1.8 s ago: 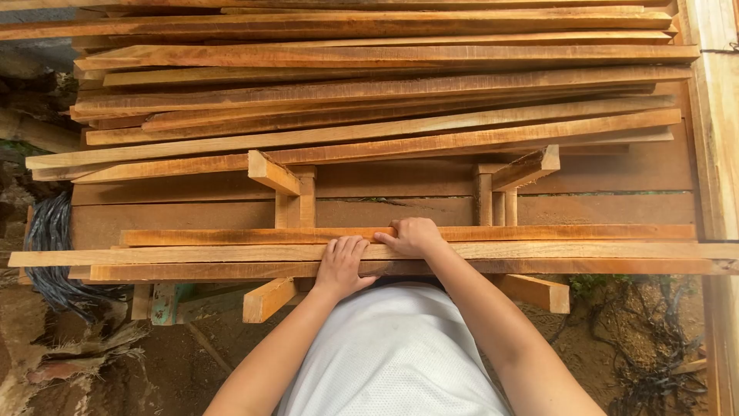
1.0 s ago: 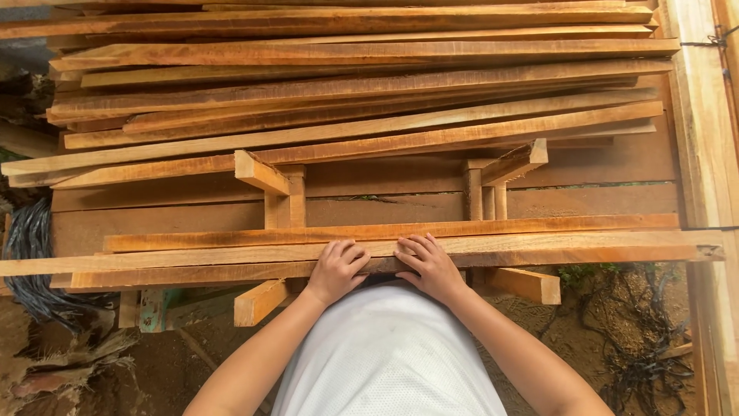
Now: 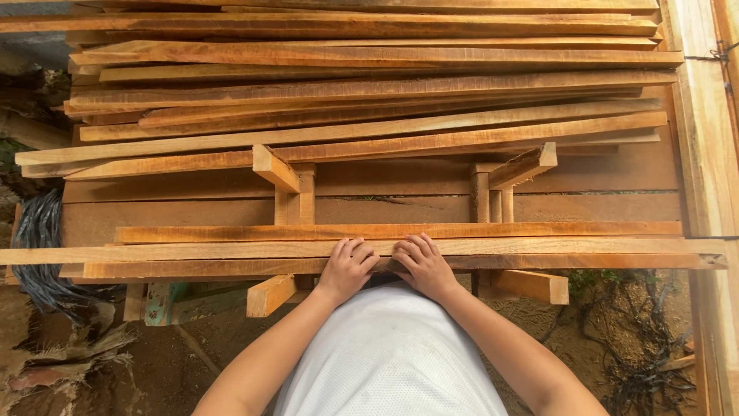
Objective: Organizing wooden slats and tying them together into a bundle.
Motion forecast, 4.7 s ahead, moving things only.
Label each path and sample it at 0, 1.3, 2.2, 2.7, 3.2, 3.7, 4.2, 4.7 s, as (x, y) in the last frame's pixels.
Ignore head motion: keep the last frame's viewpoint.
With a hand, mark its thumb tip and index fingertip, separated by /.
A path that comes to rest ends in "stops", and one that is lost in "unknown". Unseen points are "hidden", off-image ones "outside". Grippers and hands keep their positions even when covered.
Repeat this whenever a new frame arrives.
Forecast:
long pale wooden slat: (344, 132) (344, 132) (344, 132) (344, 132) (344, 132) (360, 117) (362, 125) (365, 139)
left hand: (370, 270)/(375, 258) (374, 277)/(367, 260) (367, 272)/(363, 236) (366, 271)/(362, 236) (381, 266)/(361, 242) (368, 142)/(350, 125) (361, 150)/(341, 128) (349, 157)/(343, 141)
right hand: (396, 272)/(393, 254) (400, 276)/(401, 259) (379, 249)/(391, 239) (366, 213)/(391, 225) (365, 217)/(390, 230) (405, 139)/(416, 120) (400, 143)/(421, 121) (404, 157)/(416, 137)

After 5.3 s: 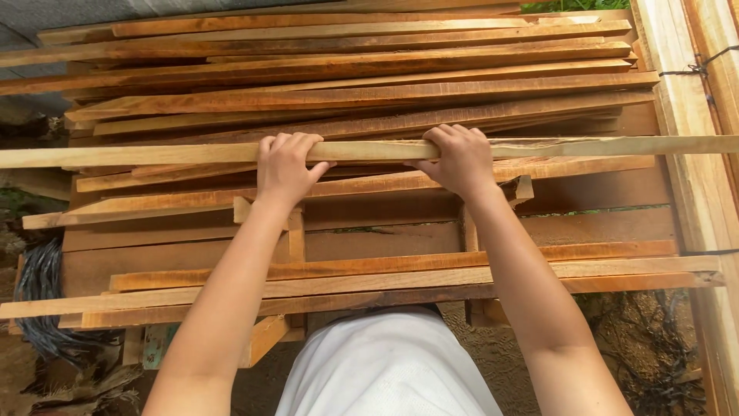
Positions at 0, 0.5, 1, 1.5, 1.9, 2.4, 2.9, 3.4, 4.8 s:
long pale wooden slat: (352, 150) (356, 204) (360, 230) (358, 233) (361, 234) (364, 253) (364, 265) (362, 272) (368, 267)
left hand: (325, 167)/(320, 141) (353, 216)/(347, 194) (356, 242)/(353, 223) (359, 245)/(357, 230) (356, 246)/(355, 233) (365, 257)/(361, 254) (360, 273)/(357, 263) (369, 314)/(355, 261) (370, 313)/(361, 259)
right hand: (414, 162)/(427, 139) (396, 216)/(402, 190) (397, 241)/(400, 219) (390, 241)/(395, 225) (386, 243)/(391, 230) (392, 256)/(398, 250) (391, 269)/(397, 257) (391, 277)/(396, 262) (393, 275)/(397, 256)

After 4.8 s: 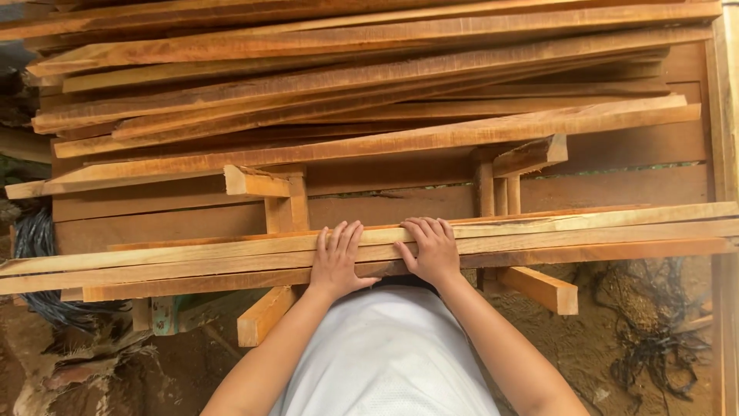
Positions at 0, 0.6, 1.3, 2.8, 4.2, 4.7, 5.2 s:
bunch of wooden slats: (381, 257) (381, 259) (380, 258) (387, 260) (382, 255) (384, 257) (384, 216)
long pale wooden slat: (369, 237) (369, 240) (366, 239) (379, 241) (374, 237) (374, 235) (373, 195)
left hand: (372, 281)/(362, 227) (362, 282)/(356, 230) (366, 283)/(361, 230) (367, 286)/(361, 232) (333, 276)/(334, 285) (325, 269)/(338, 266) (326, 209)/(322, 226)
right hand: (397, 244)/(401, 224) (373, 247)/(397, 235) (367, 257)/(387, 237) (415, 286)/(408, 231) (452, 271)/(454, 277) (466, 245)/(448, 260) (459, 188)/(452, 210)

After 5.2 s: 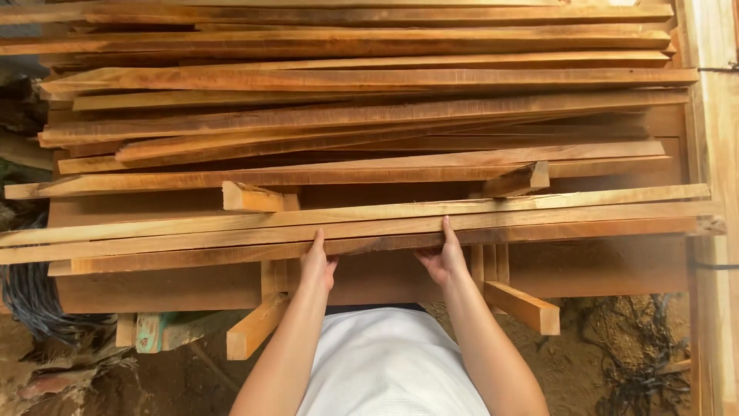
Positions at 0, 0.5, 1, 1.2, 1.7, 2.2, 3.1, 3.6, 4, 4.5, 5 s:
bunch of wooden slats: (375, 233) (375, 230) (369, 227) (366, 229) (365, 231) (374, 231) (392, 225) (441, 231) (435, 233) (462, 240) (459, 233)
long pale wooden slat: (366, 213) (366, 209) (358, 207) (357, 209) (357, 209) (366, 210) (387, 204) (436, 210) (430, 211) (456, 222) (452, 214)
left hand: (321, 224)/(315, 241) (320, 224)/(316, 243) (369, 256)/(366, 246) (367, 249)/(344, 215) (361, 257)/(343, 214) (468, 233)/(432, 204) (472, 228)/(432, 201) (627, 227)/(601, 195) (615, 236)/(608, 186) (580, 246)/(558, 197) (607, 244)/(605, 186)
right hand: (446, 208)/(440, 230) (447, 208)/(441, 224) (404, 249)/(411, 238) (384, 236)/(407, 207) (395, 240)/(413, 218) (554, 218)/(581, 193) (547, 240)/(569, 205) (670, 193)/(693, 178) (660, 194)/(660, 188) (652, 193)/(630, 200) (689, 189)/(686, 185)

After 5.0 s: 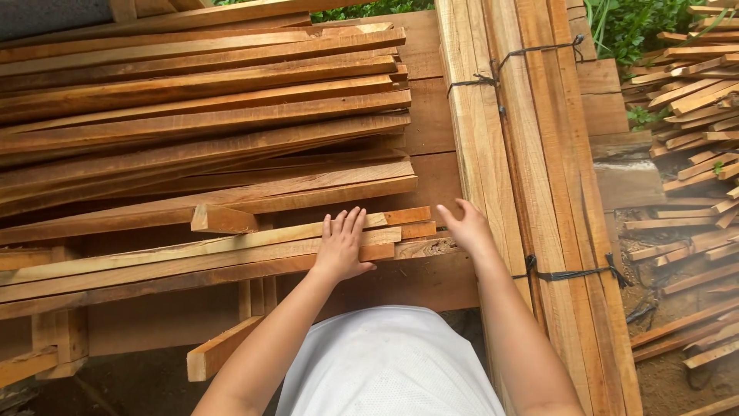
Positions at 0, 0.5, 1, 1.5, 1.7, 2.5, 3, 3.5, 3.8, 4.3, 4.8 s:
bunch of wooden slats: (144, 275) (147, 273) (158, 271) (155, 273) (155, 274) (153, 276) (153, 274) (152, 277) (152, 274) (156, 268) (162, 254)
long pale wooden slat: (129, 258) (136, 258) (144, 254) (141, 256) (141, 257) (140, 260) (138, 257) (137, 260) (137, 257) (144, 252) (152, 238)
left hand: (371, 269)/(362, 211) (372, 268)/(362, 213) (366, 267)/(358, 213) (368, 269)/(360, 216) (366, 268)/(360, 215) (373, 259)/(359, 215) (372, 261)/(357, 216) (370, 257)/(358, 218) (369, 252)/(358, 218) (370, 210)/(356, 222) (371, 203)/(360, 215)
right hand: (437, 208)/(456, 203) (431, 208)/(442, 215) (439, 207)/(439, 215) (442, 216)/(418, 222) (449, 222)/(417, 228) (430, 257)/(396, 255) (456, 212)/(440, 222) (425, 207)/(424, 211) (436, 205)/(421, 214) (424, 203)/(417, 211) (423, 193)/(420, 203)

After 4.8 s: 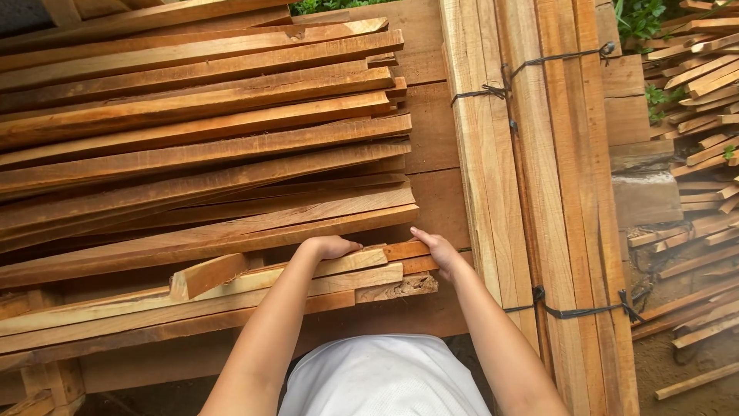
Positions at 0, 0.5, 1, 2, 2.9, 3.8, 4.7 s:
bunch of wooden slats: (133, 319) (148, 307) (144, 307) (134, 322) (122, 337) (122, 345) (120, 336)
long pale wooden slat: (120, 303) (136, 291) (134, 290) (123, 307) (112, 321) (112, 326) (108, 320)
left hand: (362, 238)/(352, 245) (366, 243)/(358, 252) (386, 241)/(373, 248) (392, 244)/(387, 242) (378, 295)/(368, 254) (372, 296)/(356, 258) (363, 295)/(349, 259)
right hand: (419, 227)/(417, 236) (421, 227)/(420, 237) (429, 224)/(427, 233) (433, 229)/(423, 234) (441, 246)/(442, 245) (413, 260)/(431, 254) (401, 243)/(418, 232)

